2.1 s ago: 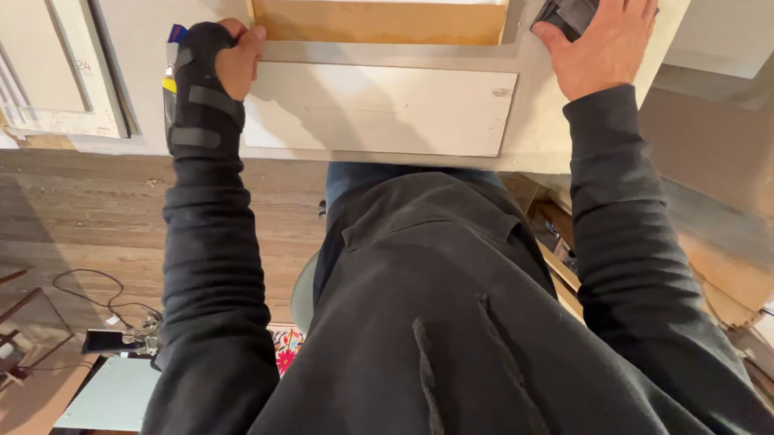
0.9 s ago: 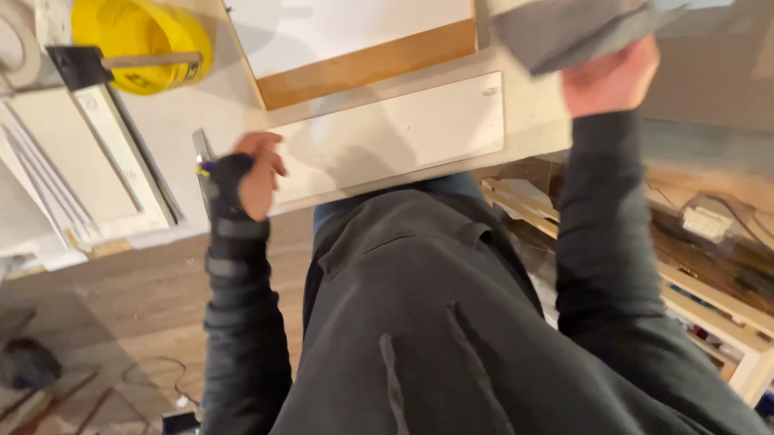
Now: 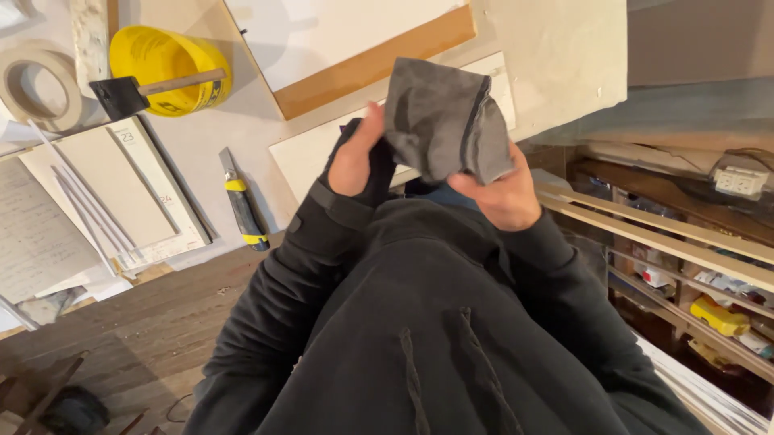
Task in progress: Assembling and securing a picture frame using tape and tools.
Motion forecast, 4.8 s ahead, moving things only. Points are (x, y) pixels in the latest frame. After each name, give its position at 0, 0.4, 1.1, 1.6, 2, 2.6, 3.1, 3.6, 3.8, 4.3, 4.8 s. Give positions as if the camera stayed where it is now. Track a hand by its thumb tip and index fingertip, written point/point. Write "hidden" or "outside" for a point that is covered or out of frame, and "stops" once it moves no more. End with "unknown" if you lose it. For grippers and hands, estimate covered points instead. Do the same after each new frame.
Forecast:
gray cloth: (445, 118) (459, 113) (488, 112) (492, 49) outside outside (351, 38) (348, 38) (348, 38) (364, 14) outside
wooden picture frame: (351, 39) (351, 39) (351, 39) (357, 19) (339, 2) (318, 12) (306, 11) (307, 20) (313, 23) (310, 5) (313, 3)
left hand: (385, 108)/(421, 89) (432, 132)/(446, 104) (365, 136)/(369, 125) (277, 97)/(265, 91) (283, 95)/(273, 95) (272, 84)/(282, 89) (270, 75)/(283, 86) (270, 76)/(281, 90) (272, 81)/(283, 94) (276, 76)/(286, 90) (281, 78)/(290, 91)
right hand: (463, 173)/(473, 120) (491, 127)/(476, 103) (496, 102)/(493, 80) (509, 24)/(493, 20) outside outside (368, 54)/(362, 37) (437, 14)/(434, 2) (364, 47)/(354, 24) (379, 29)/(370, 7) outside

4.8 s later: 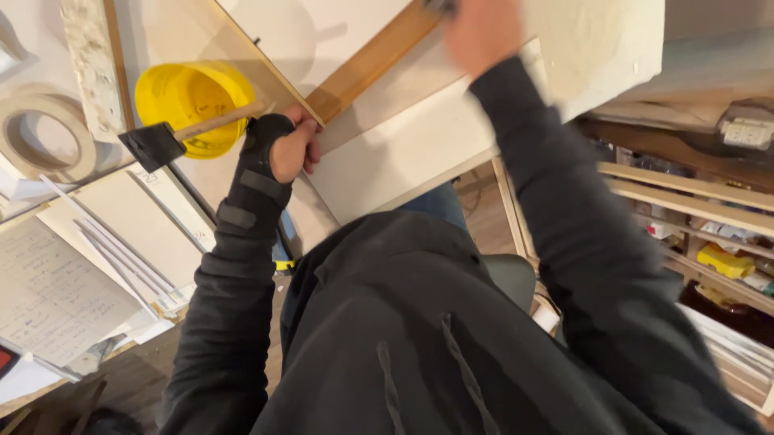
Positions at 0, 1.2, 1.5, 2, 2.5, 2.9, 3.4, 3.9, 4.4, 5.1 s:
gray cloth: (440, 6) outside (379, 63) (394, 57) (369, 92) (368, 92) (356, 87) (344, 82) (526, 53) (576, 33)
wooden picture frame: (333, 39) (331, 32) (333, 39) (334, 39) (341, 43) (336, 27) (341, 27) (346, 38) (347, 21) (371, 5)
left hand: (311, 123)/(320, 133) (310, 122)/(319, 134) (306, 121)/(318, 130) (309, 120)/(321, 132) (311, 119)/(324, 128) (313, 119)/(324, 131) (309, 119)/(321, 130) (311, 122)/(321, 132) (297, 126)/(309, 133) (271, 119)/(310, 129)
right hand: (446, 14)/(453, 4) (460, 2)/outside (409, 71)/(391, 51) (421, 61)/(407, 53) (384, 112)/(380, 79) (376, 108)/(372, 83) outside (361, 108)/(352, 77) (520, 32)/outside (505, 11)/outside

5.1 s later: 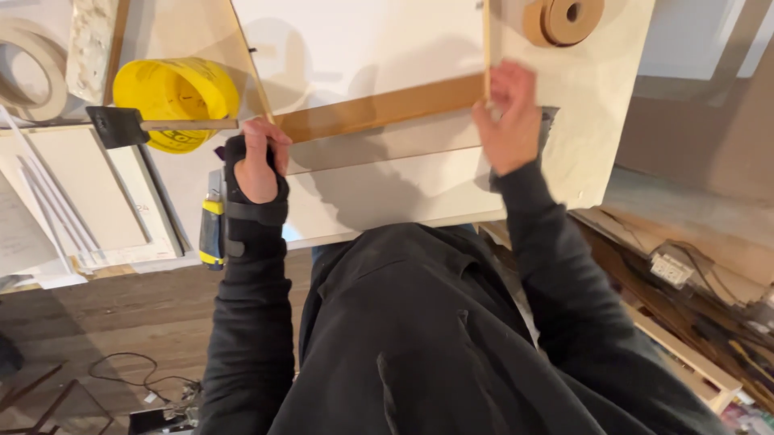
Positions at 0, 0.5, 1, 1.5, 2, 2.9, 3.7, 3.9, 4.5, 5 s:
wooden picture frame: (369, 54) (380, 66) (380, 66) (380, 72) (371, 82) (371, 75) (368, 78) (374, 72) (376, 77) (374, 84)
small wooden block: hidden hidden (454, 27) (429, 100) (412, 106) (310, 122) (300, 125) (322, 118) (345, 108) (453, 97)
left hand: (243, 125)/(279, 144) (324, 178)/(311, 196) (301, 168)/(282, 154) (288, 147)/(274, 108) (280, 148)/(264, 117) (277, 147)/(267, 98) (291, 154)/(286, 102) (290, 138)/(289, 98) (308, 122)/(333, 91) (409, 116)/(441, 77)
right hand: (479, 100)/(505, 61) outside (463, 47)/(443, 31) (436, 107)/(424, 79) (424, 121)/(411, 89) (321, 136)/(302, 104) (308, 143)/(285, 109) (321, 143)/(309, 94) (464, 124)/(491, 64) (467, 122)/(475, 72)

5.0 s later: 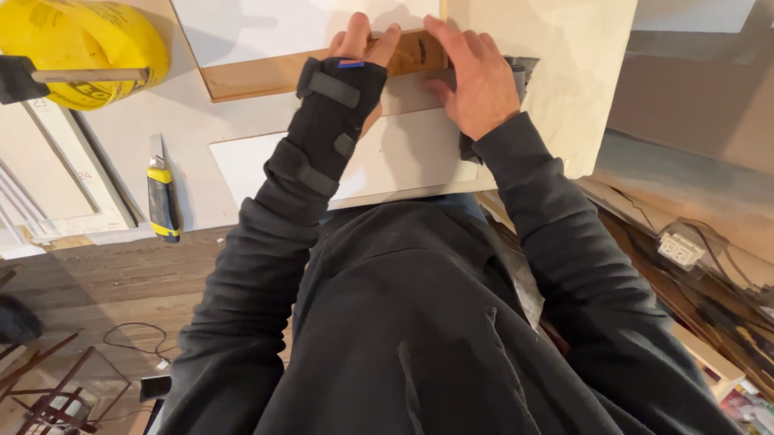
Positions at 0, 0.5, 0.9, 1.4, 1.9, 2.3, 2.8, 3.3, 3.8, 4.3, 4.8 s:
wooden picture frame: (308, 34) (316, 32) (305, 51) (305, 51) (305, 51) (305, 51) (305, 51) (297, 66) stops
small wooden block: (414, 53) (417, 53) (407, 73) (405, 60) (419, 58) (415, 59) (403, 62) (345, 74) (281, 89) (235, 98) (238, 97)
left hand: (364, 76)/(397, 28) (368, 76)/(401, 28) (370, 81)/(377, 39) (361, 84)/(365, 40) (381, 75)/(391, 49) (386, 61)/(390, 44) (242, 122)/(204, 106) (247, 103)/(227, 100) (244, 103)/(225, 96) (237, 108)/(223, 95) (234, 108)/(217, 103)
right hand: (430, 84)/(431, 19) (440, 72)/(436, 24) (441, 77)/(425, 54) (439, 66)/(428, 48) (440, 69)/(434, 51) (440, 64)/(434, 51) (419, 73)/(411, 54) (362, 83)/(355, 66) (300, 97)/(287, 83) (254, 106)/(237, 90) (258, 107)/(244, 91)

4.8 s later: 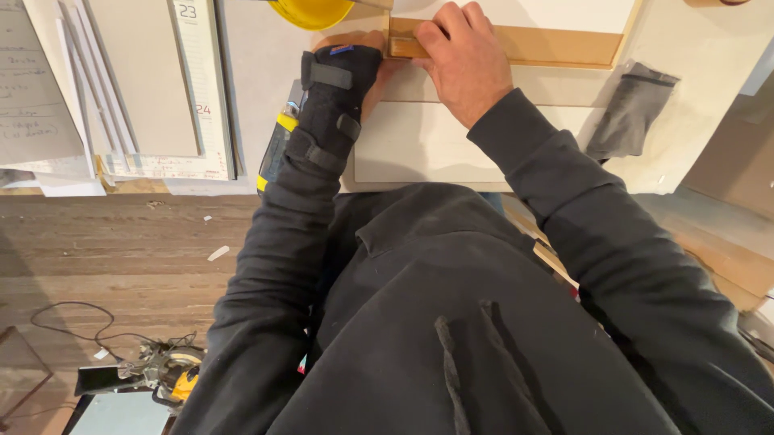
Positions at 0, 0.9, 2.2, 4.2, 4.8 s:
wooden picture frame: (515, 24) (505, 40) (521, 51) outside (512, 16)
small wooden block: (411, 47) (584, 115) (487, 143) hidden (713, 147)
left hand: (397, 59)/(383, 49) (376, 67)/(372, 69) (375, 57)/(373, 16) (539, 66)/outside (438, 32)/outside
right hand: (422, 63)/(426, 41) (570, 118)/(616, 86) (471, 160)/(485, 115) unknown

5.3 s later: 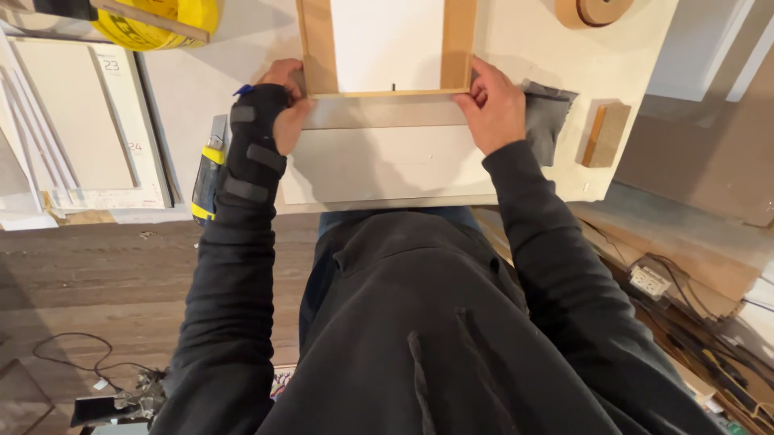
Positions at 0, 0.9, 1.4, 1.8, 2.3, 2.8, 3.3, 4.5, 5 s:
gray cloth: (544, 121) (623, 73) hidden hidden hidden hidden hidden hidden hidden
brown paper tape roll: (595, 11) (595, 11) (595, 11) (607, 8) (440, 111) (355, 98) (366, 89) (369, 108) (391, 96)
left hand: (310, 103)/(300, 66) (296, 106)/(281, 76) (276, 114)/(264, 124) (346, 124)/(343, 150) (428, 149)/(407, 87) (279, 106)/(272, 77) (276, 97)/(260, 68) (255, 93)/(255, 101) (242, 92)/(230, 104)
right hand: (457, 100)/(471, 58) (624, 81)/(649, 50) outside (618, 4)/outside (447, 124)/(453, 82) (354, 117)/(368, 72) (370, 103)/(382, 57) (379, 120)/(393, 74) (398, 107)/(415, 70)

